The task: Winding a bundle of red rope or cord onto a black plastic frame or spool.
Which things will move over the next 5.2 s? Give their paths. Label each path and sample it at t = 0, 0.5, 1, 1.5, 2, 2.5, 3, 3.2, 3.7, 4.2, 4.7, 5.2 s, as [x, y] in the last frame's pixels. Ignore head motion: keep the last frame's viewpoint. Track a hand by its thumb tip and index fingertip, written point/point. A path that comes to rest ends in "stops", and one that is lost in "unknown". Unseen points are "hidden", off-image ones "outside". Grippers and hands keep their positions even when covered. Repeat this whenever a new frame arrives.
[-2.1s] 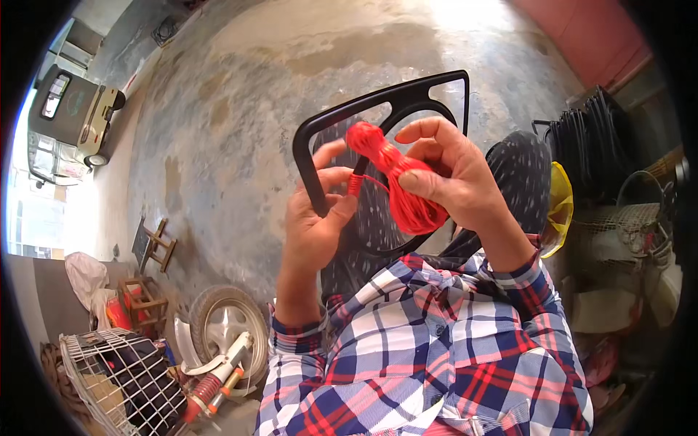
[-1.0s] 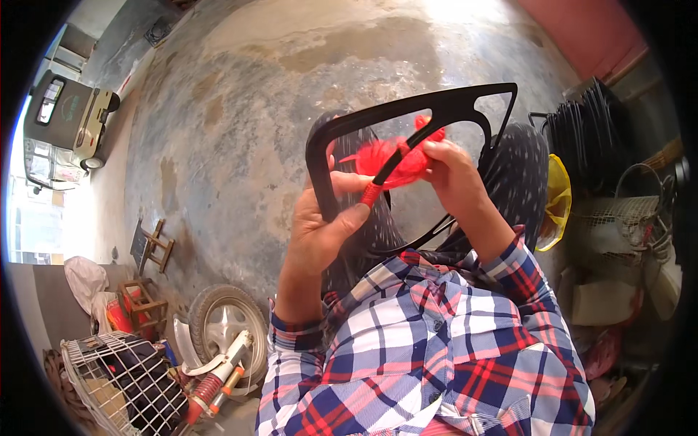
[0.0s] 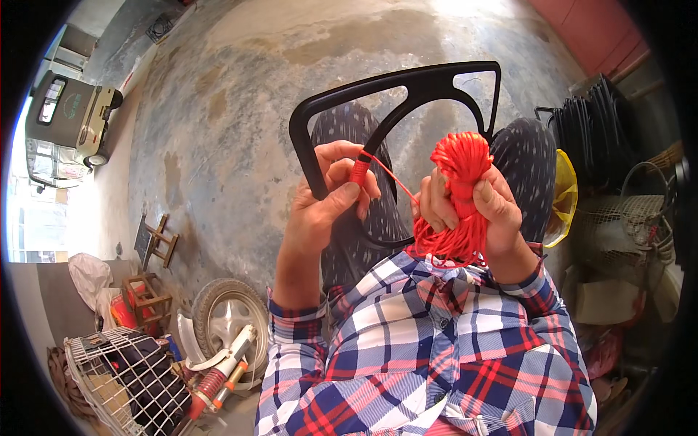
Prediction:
black plastic frame with inner ring: [380, 134] [381, 134] [360, 123] [397, 118] [414, 130] [403, 135] [357, 133] [358, 131] [362, 125] [399, 121] [419, 151] [389, 131]
bundle of red cord: [458, 199] [461, 180] [425, 190] [382, 183] [403, 185] [404, 142] [464, 187] [470, 172] [404, 198] [372, 186] [402, 195] [459, 184]
left hand: [359, 183]/[359, 146] [356, 184]/[356, 157] [286, 161]/[346, 161] [342, 171]/[367, 167] [342, 171]/[392, 181] [321, 172]/[378, 174] [333, 185]/[336, 147] [329, 182]/[338, 154] [314, 171]/[352, 159] [326, 168]/[368, 164] [340, 165]/[392, 160] [342, 183]/[363, 162]
right hand: [495, 185]/[430, 163] [479, 133]/[458, 161] [432, 196]/[407, 157] [391, 170]/[383, 161] [424, 139]/[396, 129] [453, 125]/[431, 115] [479, 126]/[449, 137] [480, 115]/[455, 119] [405, 186]/[394, 144] [391, 171]/[385, 166] [408, 145]/[383, 142] [476, 150]/[436, 148]

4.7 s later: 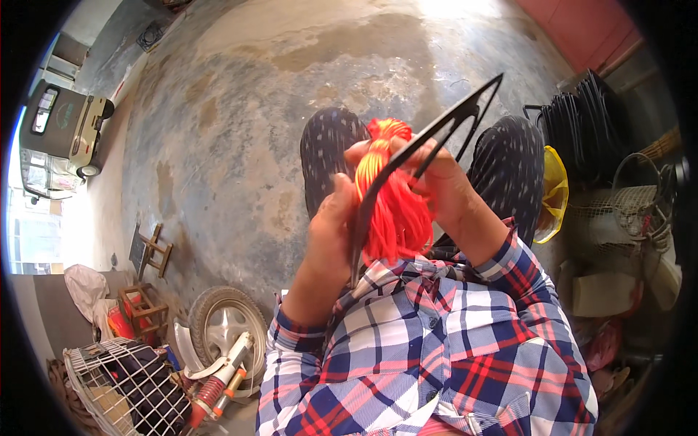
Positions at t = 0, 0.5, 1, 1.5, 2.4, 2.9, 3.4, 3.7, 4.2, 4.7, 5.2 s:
black plastic frame with inner ring: [406, 153] [376, 135] [352, 134] [309, 137] [349, 138] [369, 116] [408, 155] [403, 151] [335, 140] [303, 141] [326, 136]
bundle of red cord: [390, 196] [446, 183] [422, 191] [464, 169] [391, 180] [373, 193] [378, 211] [391, 188] [503, 173] [557, 199] [471, 164]
left hand: [329, 169]/[380, 163] [331, 186]/[351, 166] [330, 184]/[332, 151] [295, 179]/[304, 153] [322, 186]/[334, 158] [318, 172]/[353, 154] [333, 188]/[367, 171] [326, 180]/[383, 172] [285, 177]/[328, 161] [285, 188]/[291, 163] [299, 187]/[311, 161]
right hand: [395, 147]/[371, 146] [462, 150]/[422, 149] [464, 199]/[414, 167] [499, 114]/[466, 119] [373, 156]/[369, 155] [374, 185]/[367, 150] [416, 151]/[392, 161] [402, 140]/[378, 134] [532, 128]/[506, 142] [591, 152]/[568, 167] [491, 141]/[463, 125]

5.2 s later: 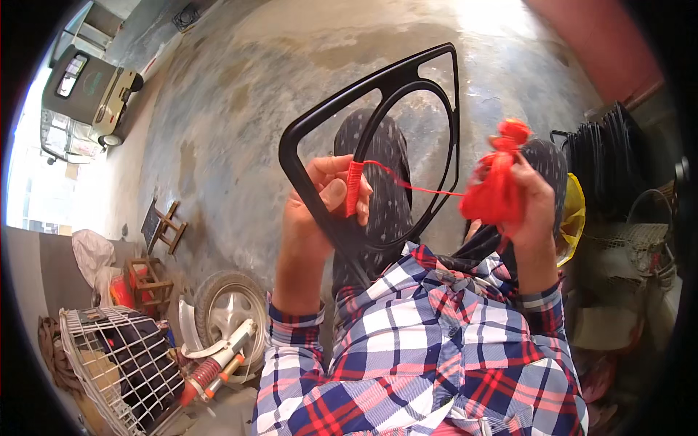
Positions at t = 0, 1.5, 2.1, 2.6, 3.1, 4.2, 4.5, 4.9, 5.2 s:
black plastic frame with inner ring: [366, 135] [367, 137] [351, 138] [350, 141] [344, 145] [458, 178] [448, 160] [385, 139] [369, 139]
bundle of red cord: [498, 180] [552, 205] [527, 197] [524, 202] [517, 204] [430, 232] [411, 154] [527, 198] [518, 196]
left hand: [335, 181]/[349, 158] [333, 180]/[351, 160] [317, 166]/[353, 181] [319, 166]/[354, 185] [321, 166]/[350, 164] [384, 198]/[424, 185] [349, 177]/[418, 182] [351, 185]/[364, 157] [345, 187]/[347, 160]
right hand: [520, 160]/[495, 141] [583, 166]/[557, 170] [544, 158]/[517, 161] [542, 162]/[513, 162] [534, 166]/[507, 163] [439, 176]/[401, 171] [470, 146]/[443, 138] [567, 156]/[533, 174] [550, 146]/[523, 158]

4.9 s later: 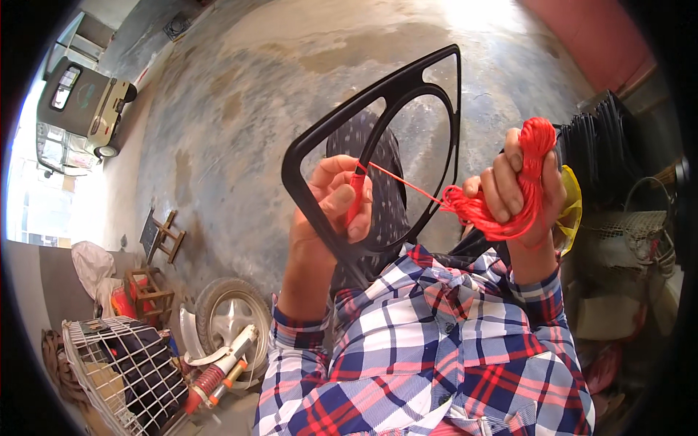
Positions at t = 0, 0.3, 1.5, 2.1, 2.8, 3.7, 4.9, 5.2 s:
black plastic frame with inner ring: [373, 140] [358, 141] [441, 163] [385, 142] [375, 145] [423, 155] [377, 138] [375, 140]
bundle of red cord: [518, 191] [509, 190] [416, 196] [493, 193] [471, 182] [396, 210] [487, 204] [480, 204]
left hand: [341, 187]/[353, 158] [336, 189]/[337, 162] [363, 179]/[415, 174] [343, 187]/[364, 162] [344, 191]/[353, 159] [358, 187]/[399, 175] [349, 192]/[360, 159] [349, 191]/[353, 149]
right hand: [557, 147]/[523, 167] [540, 138]/[512, 151] [426, 154]/[395, 146] [519, 154]/[492, 161] [483, 135]/[462, 142] [431, 169]/[406, 162] [519, 171]/[461, 176] [512, 166]/[457, 180]

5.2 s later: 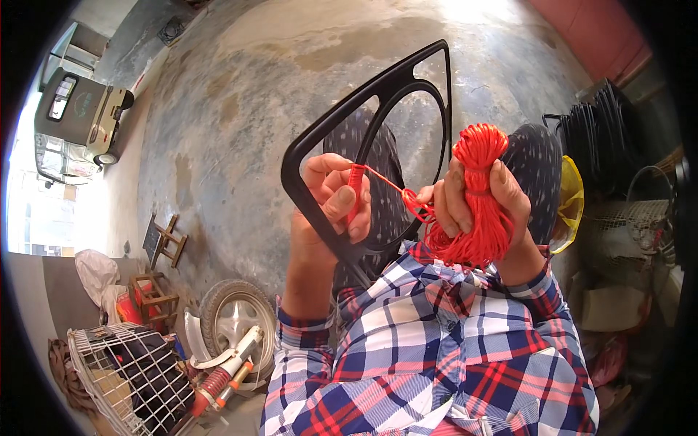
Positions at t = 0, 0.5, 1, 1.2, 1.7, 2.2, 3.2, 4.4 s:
black plastic frame with inner ring: [369, 137] [356, 130] [408, 137] [448, 185] [413, 151] [402, 139] [373, 126] [417, 127]
bundle of red cord: [478, 198] [435, 179] [392, 197] [415, 232] [451, 180] [457, 154] [429, 174] [395, 190]
left hand: [344, 190]/[347, 148] [331, 182]/[342, 152] [354, 182]/[389, 171] [382, 191]/[421, 181] [341, 180]/[390, 169] [371, 192]/[382, 160] [348, 175]/[353, 145] [370, 178]/[389, 160]
right hand: [509, 159]/[453, 175] [452, 163]/[421, 137] [415, 170]/[405, 166] [427, 173]/[386, 181] [485, 143]/[458, 147] [505, 120]/[471, 113] [463, 144]/[436, 128] [418, 154]/[412, 160]

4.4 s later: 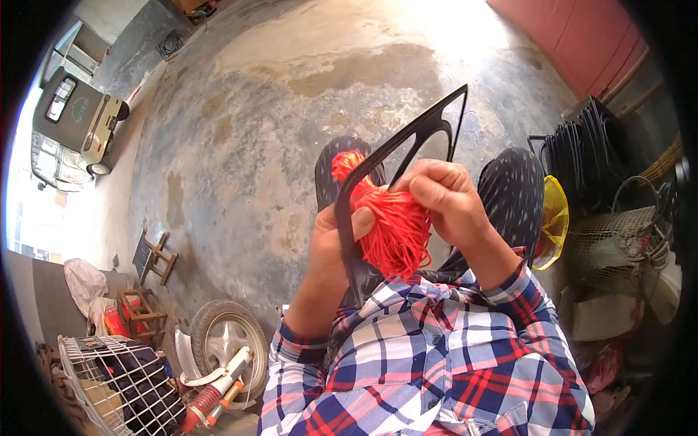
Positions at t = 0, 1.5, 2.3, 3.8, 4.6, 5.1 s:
black plastic frame with inner ring: [408, 157] [298, 168] [321, 173] [371, 164] [362, 167] [354, 158]
bundle of red cord: [386, 216] [540, 213] [477, 206] [398, 206] [424, 216] [407, 193]
left hand: [363, 204]/[381, 187] [285, 216]/[284, 183] [304, 235]/[309, 183] [344, 225]/[344, 201] [336, 220]/[339, 181] [315, 214]/[340, 185]
right hand: [408, 182]/[402, 188] [562, 162]/[545, 177] [481, 176]/[464, 172] [377, 203]/[362, 194] [403, 210]/[404, 206] [416, 202]/[395, 165]

